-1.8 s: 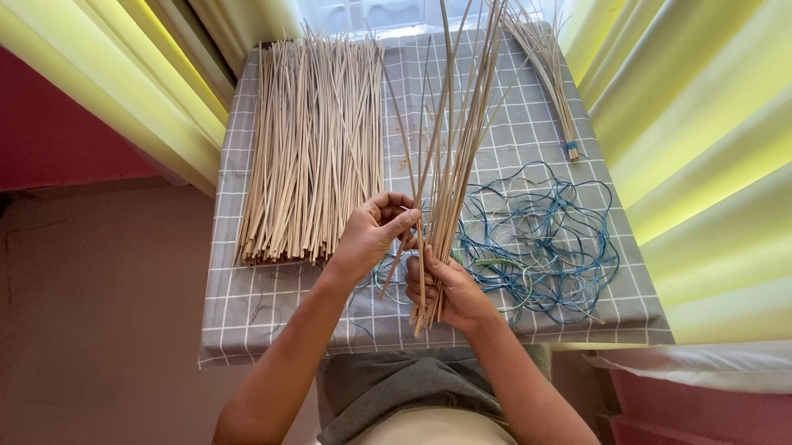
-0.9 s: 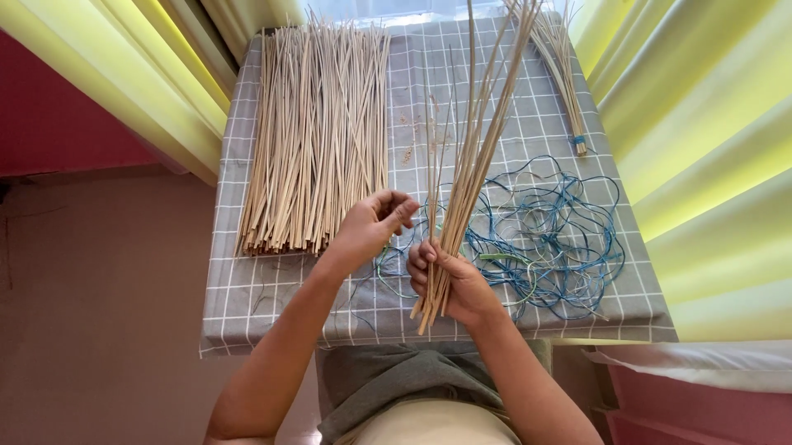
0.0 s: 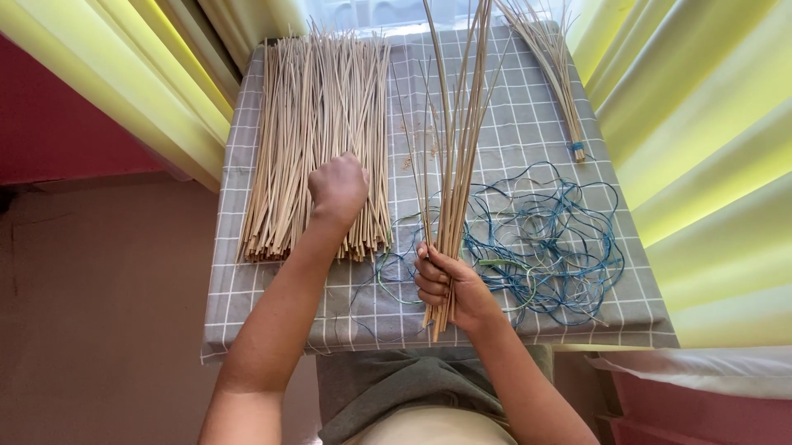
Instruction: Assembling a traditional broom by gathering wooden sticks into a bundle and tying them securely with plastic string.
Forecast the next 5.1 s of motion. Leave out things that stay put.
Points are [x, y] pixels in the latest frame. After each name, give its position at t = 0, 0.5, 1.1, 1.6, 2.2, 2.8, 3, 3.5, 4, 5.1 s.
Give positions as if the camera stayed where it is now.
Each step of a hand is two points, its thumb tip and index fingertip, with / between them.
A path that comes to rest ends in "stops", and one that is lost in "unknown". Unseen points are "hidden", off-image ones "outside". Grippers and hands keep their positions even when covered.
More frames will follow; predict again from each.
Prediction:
bundle of thin wooden sticks: [457, 183] [458, 183] [459, 182] [456, 182] [458, 181] [470, 183] stops
left hand: [363, 173]/[347, 176] [360, 164]/[346, 173] [414, 212]/[414, 223] [343, 191]/[328, 193] [343, 192]/[331, 198] [399, 246]/[396, 250] [420, 267]/[415, 270] [314, 197]/[308, 205] [312, 190]/[302, 178] [327, 183]/[316, 181]
right hand: [432, 247]/[423, 249] [435, 248]/[423, 249] [436, 248]/[428, 263] [435, 244]/[431, 262] [436, 244]/[433, 264] [441, 240]/[429, 249] [438, 244]/[417, 247] [438, 244]/[433, 259] stops

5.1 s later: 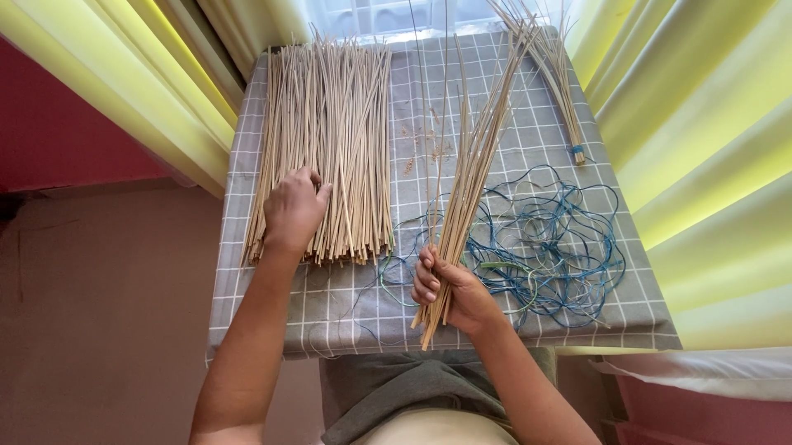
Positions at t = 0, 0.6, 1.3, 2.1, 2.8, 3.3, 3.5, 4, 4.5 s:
few thin wooden sticks: hidden hidden hidden [319, 136] [342, 154] [367, 170] [402, 179] [414, 186] [417, 186]
left hand: [327, 188]/[316, 186] [326, 182]/[313, 182] [329, 180]/[310, 179] [317, 165]/[313, 166] [350, 176]/[343, 174] [371, 184]/[365, 181] [412, 208]/[403, 198] [421, 215]/[418, 205] [422, 219]/[420, 208]
right hand: [438, 248]/[432, 263] [437, 249]/[433, 263] [437, 248]/[433, 263] [437, 250]/[433, 263] [437, 250]/[431, 258] [438, 248]/[429, 256] [438, 246]/[421, 251] [426, 258]/[423, 262] [425, 257]/[427, 262]

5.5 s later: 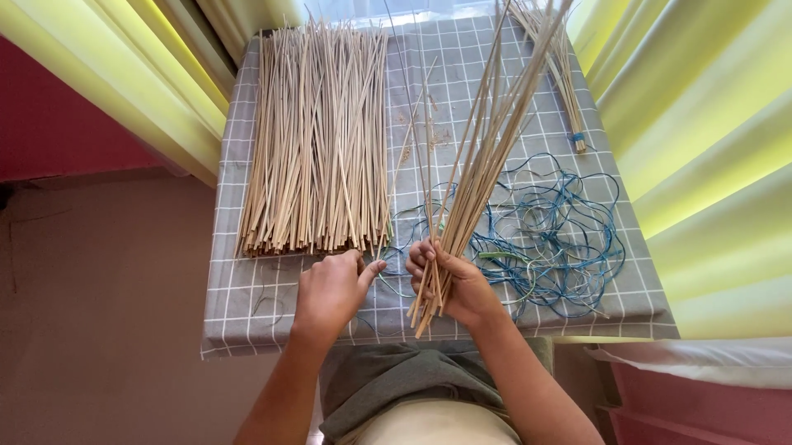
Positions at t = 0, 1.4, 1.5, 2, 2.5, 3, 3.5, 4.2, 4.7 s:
bundle of thin wooden sticks: [478, 179] [462, 176] [462, 174] [468, 176] [463, 175] [473, 174] stops
left hand: [379, 264]/[357, 284] [354, 220]/[333, 223] [352, 219]/[332, 224] [334, 214]/[334, 226] [358, 233]/[366, 250] [403, 263]/[397, 284] [324, 176]/[306, 178] [379, 209]/[389, 214] [349, 182]/[343, 189]
right hand: [437, 238]/[432, 254] [427, 244]/[424, 262] [428, 243]/[425, 261] [429, 246]/[423, 259] [434, 239]/[417, 244] [429, 245]/[422, 258] [429, 246]/[426, 260] [431, 240]/[409, 244] [430, 244]/[424, 256]

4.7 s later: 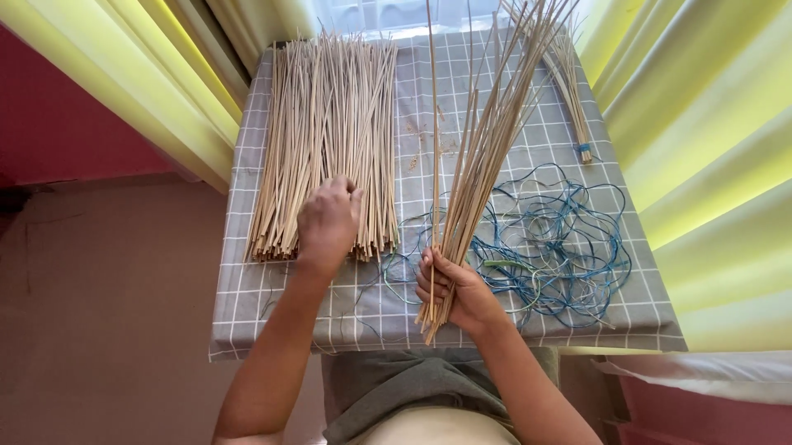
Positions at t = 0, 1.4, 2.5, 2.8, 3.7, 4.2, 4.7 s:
bundle of thin wooden sticks: [476, 183] [476, 186] [470, 184] [470, 184] [475, 181] [470, 153] [385, 85]
left hand: [357, 188]/[350, 195] [358, 208]/[353, 205] [316, 198]/[304, 206] [317, 195]/[306, 207] [332, 205]/[335, 213] [419, 253]/[415, 261] [409, 67]/[420, 44]
right hand: [435, 249]/[429, 262] [436, 253]/[431, 264] [433, 250]/[428, 264] [433, 251]/[428, 264] [433, 248]/[421, 250] [430, 213]/[418, 223] [397, 191]/[393, 193]

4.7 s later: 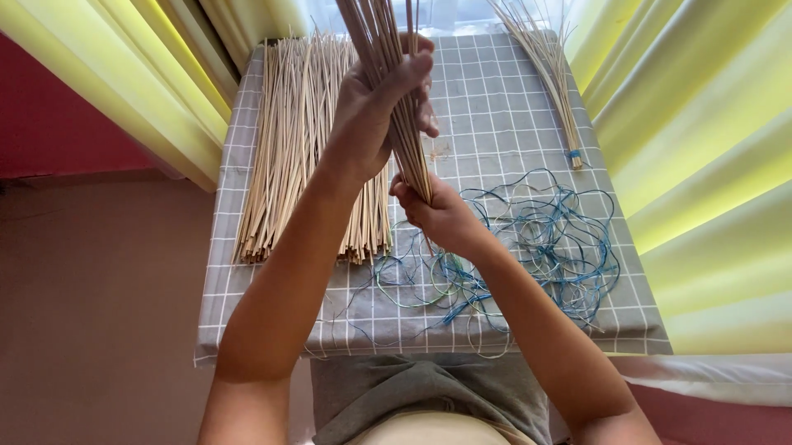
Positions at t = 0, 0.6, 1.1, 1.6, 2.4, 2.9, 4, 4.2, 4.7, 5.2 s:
bundle of thin wooden sticks: [391, 87] [417, 56] [409, 71] [406, 80] [419, 83] [403, 78] [411, 78] [406, 75] [410, 80] [364, 79]
left hand: [418, 69]/[428, 47] [453, 49]/[434, 78] [444, 88]/[430, 104] [440, 109]/[422, 135] [444, 112]/[427, 126] [432, 97]/[422, 117] [434, 110]/[418, 147] [429, 108]/[417, 143] [433, 120]/[420, 152] [402, 94]/[398, 140]
right hand: [398, 192]/[394, 193] [398, 174]/[407, 172] [398, 185]/[408, 172] [411, 178]/[412, 172] [406, 188]/[409, 176] [402, 183]/[406, 172] [415, 194]/[409, 189] [412, 196]/[404, 188] [413, 194]/[408, 189] [402, 202]/[408, 183]

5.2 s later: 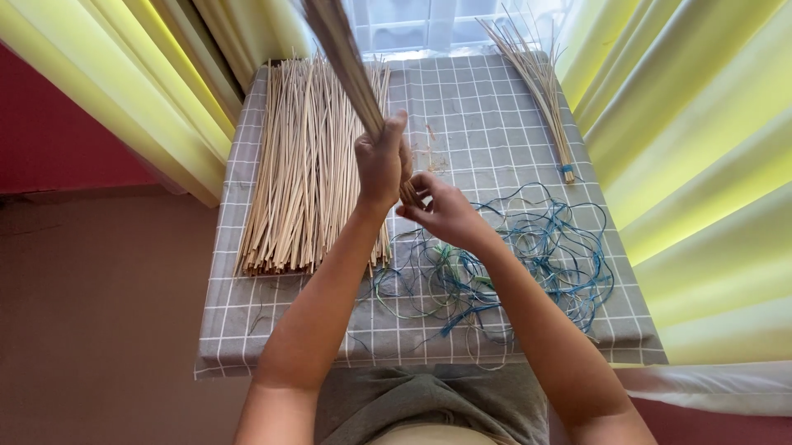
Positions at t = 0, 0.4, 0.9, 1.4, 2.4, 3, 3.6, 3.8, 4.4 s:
bundle of thin wooden sticks: [361, 96] [283, 137] [290, 156] [280, 167] [299, 166] [348, 157] [250, 307] [243, 314] [217, 335]
left hand: [398, 110]/[394, 153] [356, 167]/[376, 216] [368, 193]/[378, 230] [342, 195]/[348, 239] [373, 203]/[368, 249] [392, 276]/[449, 257] [412, 343]/[399, 348] [400, 328]/[390, 329] [354, 268]/[348, 290]
right hand: [398, 213]/[404, 194] [401, 253]/[407, 242] [405, 278]/[417, 298] [397, 293]/[408, 271] [404, 299]/[422, 330] [428, 297]/[456, 322] [411, 368]/[448, 373] [422, 351]/[437, 337] [477, 257]/[459, 246]

